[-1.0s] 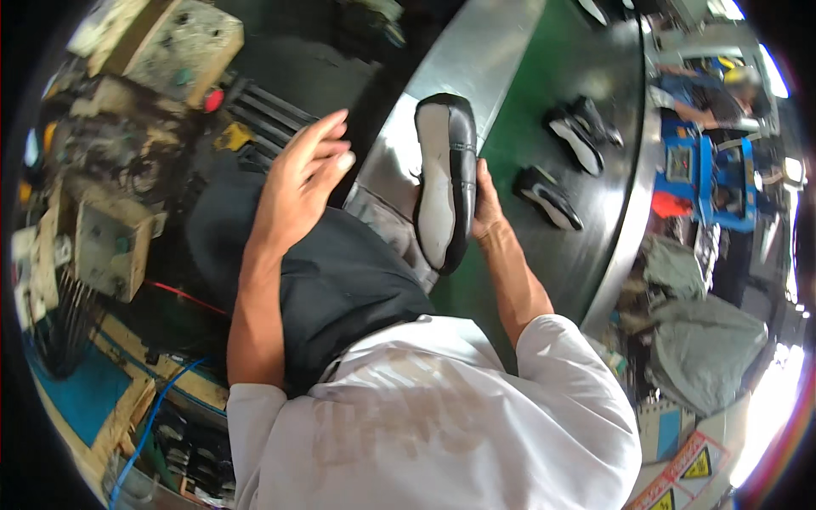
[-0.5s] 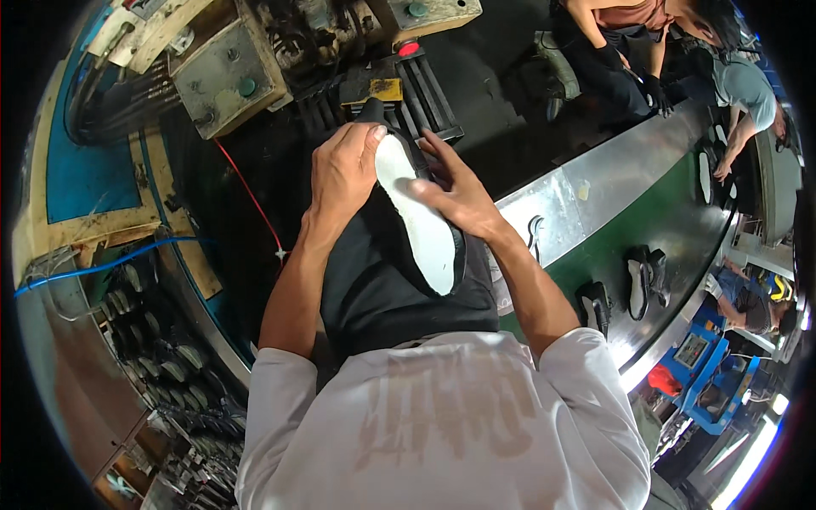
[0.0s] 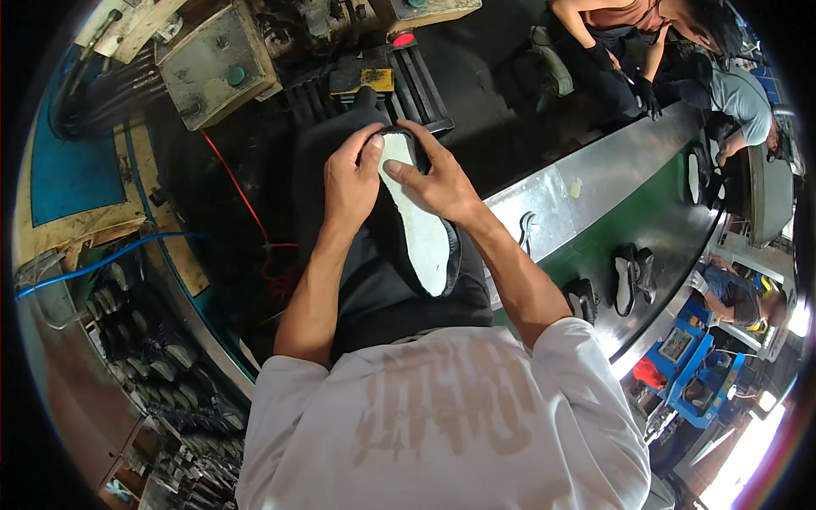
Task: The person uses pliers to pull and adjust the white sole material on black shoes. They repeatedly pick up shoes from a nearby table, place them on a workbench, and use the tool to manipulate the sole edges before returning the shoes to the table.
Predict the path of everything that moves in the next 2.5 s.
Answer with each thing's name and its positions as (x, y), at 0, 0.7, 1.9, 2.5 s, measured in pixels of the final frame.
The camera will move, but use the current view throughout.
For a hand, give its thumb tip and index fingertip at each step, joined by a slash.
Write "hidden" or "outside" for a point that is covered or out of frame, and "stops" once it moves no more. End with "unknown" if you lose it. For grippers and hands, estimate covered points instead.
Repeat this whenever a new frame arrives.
black shoe with white sole: (414, 212) (424, 211) (407, 189) (431, 148)
left hand: (377, 138)/(378, 128) (369, 149)/(386, 129) (378, 140)/(365, 112) (297, 53)/(297, 50)
right hand: (389, 167)/(402, 125) (409, 161)/(416, 127) (421, 266)/(404, 226) (437, 235)/(429, 189)

